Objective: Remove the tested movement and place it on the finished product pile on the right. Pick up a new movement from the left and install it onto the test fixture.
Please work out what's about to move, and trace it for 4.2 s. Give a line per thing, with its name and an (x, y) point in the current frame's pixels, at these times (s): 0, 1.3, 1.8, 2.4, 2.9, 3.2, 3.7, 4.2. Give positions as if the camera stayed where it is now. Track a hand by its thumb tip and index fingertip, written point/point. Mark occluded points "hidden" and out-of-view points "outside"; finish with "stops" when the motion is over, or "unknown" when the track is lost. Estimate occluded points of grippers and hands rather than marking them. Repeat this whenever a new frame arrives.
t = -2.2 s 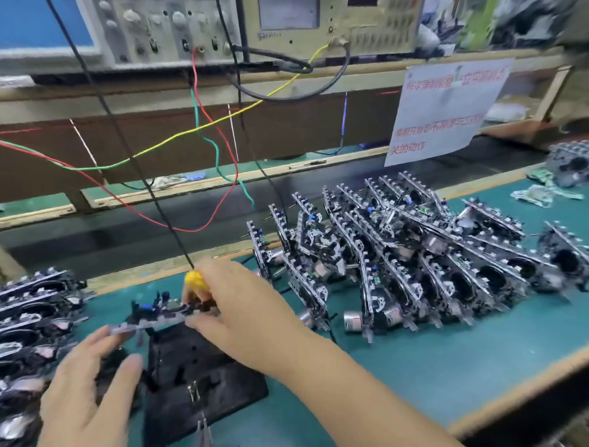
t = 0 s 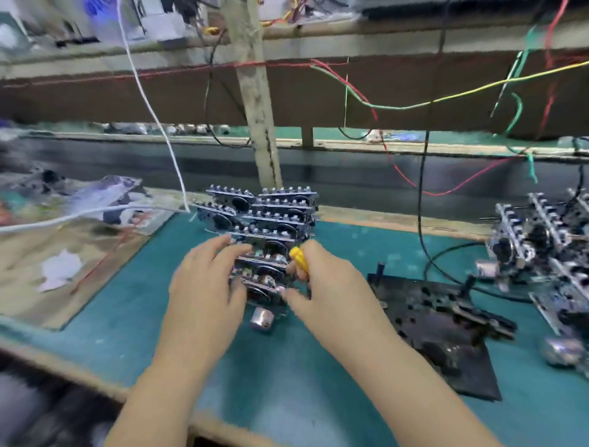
yellow-handled screwdriver: (299, 258) (440, 261) (446, 260) (495, 265) (502, 269) (508, 273) (528, 281) (528, 286)
metal cassette movement: (260, 293) (418, 291) (420, 294) (430, 295) (431, 295) (446, 304) (448, 308) (442, 307)
black test cassette marked FE: (351, 312) (351, 312) (351, 312) (332, 284) (357, 267) (452, 276) (453, 278) (447, 276)
left hand: (242, 282)/(249, 255) (391, 320)/(398, 232) (389, 320)/(393, 237) (364, 321)/(348, 297) (357, 281)/(355, 253) (426, 293)/(439, 271) (434, 297)/(445, 270) (412, 313)/(423, 285)
right hand: (286, 282)/(299, 269) (435, 325)/(452, 280) (427, 339)/(443, 275) (474, 344)/(495, 285) (471, 344)/(492, 287) (476, 339)/(505, 290) (482, 282)/(517, 295) (487, 283)/(520, 300)

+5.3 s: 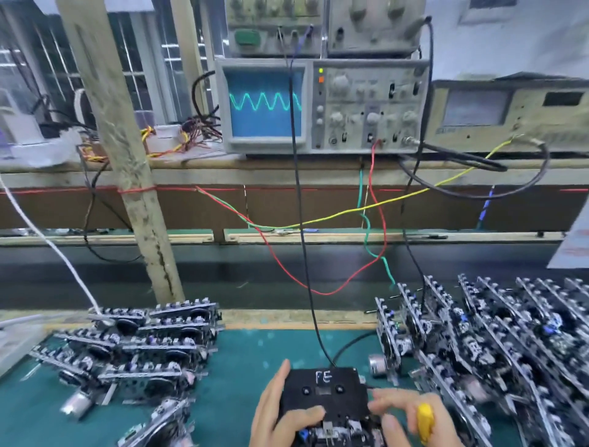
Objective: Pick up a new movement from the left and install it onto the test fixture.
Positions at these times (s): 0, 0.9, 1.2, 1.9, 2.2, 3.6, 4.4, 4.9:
yellow-handled screwdriver: (424, 421) (361, 382) (356, 382) (343, 375) (350, 371) (337, 367) (327, 379) (405, 369)
black test cassette marked FE: (323, 392) (321, 402) (321, 403) (319, 402) (319, 401) (320, 403) (321, 395) (321, 392)
left hand: (324, 424)/(305, 371) outside/(329, 418) stops
right hand: (383, 425)/(372, 437) (342, 397)/(352, 391) (337, 397)/(347, 390) (323, 389)/(343, 384) (331, 383)/(348, 378) (319, 378)/(320, 347) (316, 374)/(312, 368) (386, 362)/(351, 381)

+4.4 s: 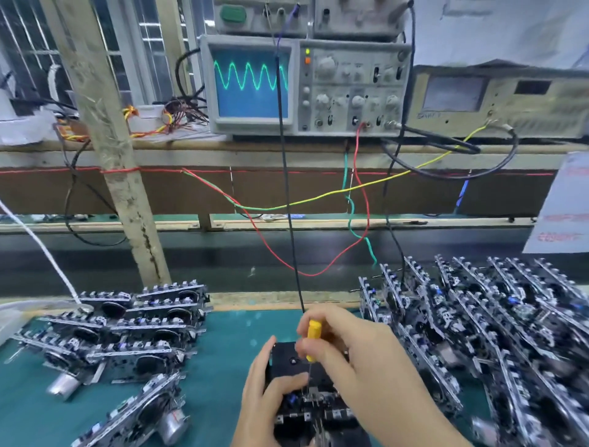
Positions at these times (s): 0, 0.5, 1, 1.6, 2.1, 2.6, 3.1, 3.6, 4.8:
yellow-handled screwdriver: (313, 343) (383, 331) (378, 399) (378, 404) (380, 412) (381, 417) (379, 414) (374, 412) (381, 417)
black test cassette marked FE: (306, 362) (306, 362) (312, 365) (317, 368) stops
right hand: (303, 340)/(298, 334) (366, 324)/(335, 345) (349, 425)/(348, 393) (343, 422)/(350, 396) (342, 424)/(349, 405) (338, 424)/(345, 397) (338, 419)/(363, 419) (336, 427)/(348, 402) (342, 426)/(347, 394)

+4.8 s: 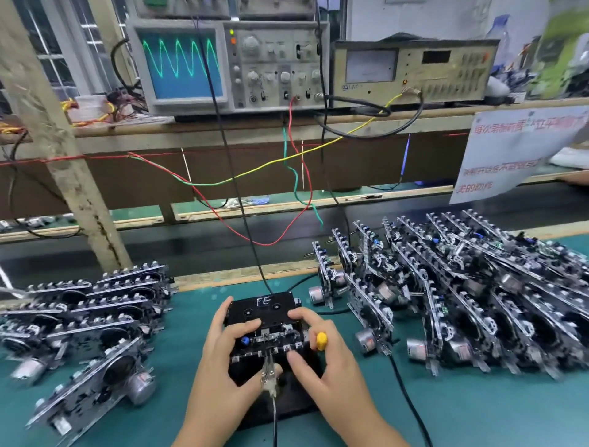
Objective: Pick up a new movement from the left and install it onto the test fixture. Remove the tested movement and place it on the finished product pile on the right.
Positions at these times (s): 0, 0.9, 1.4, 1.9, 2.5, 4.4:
right hand: (289, 355)/(291, 327) (289, 353)/(290, 326) (290, 357)/(292, 339) (290, 358)/(292, 336) (290, 352)/(298, 344) unknown

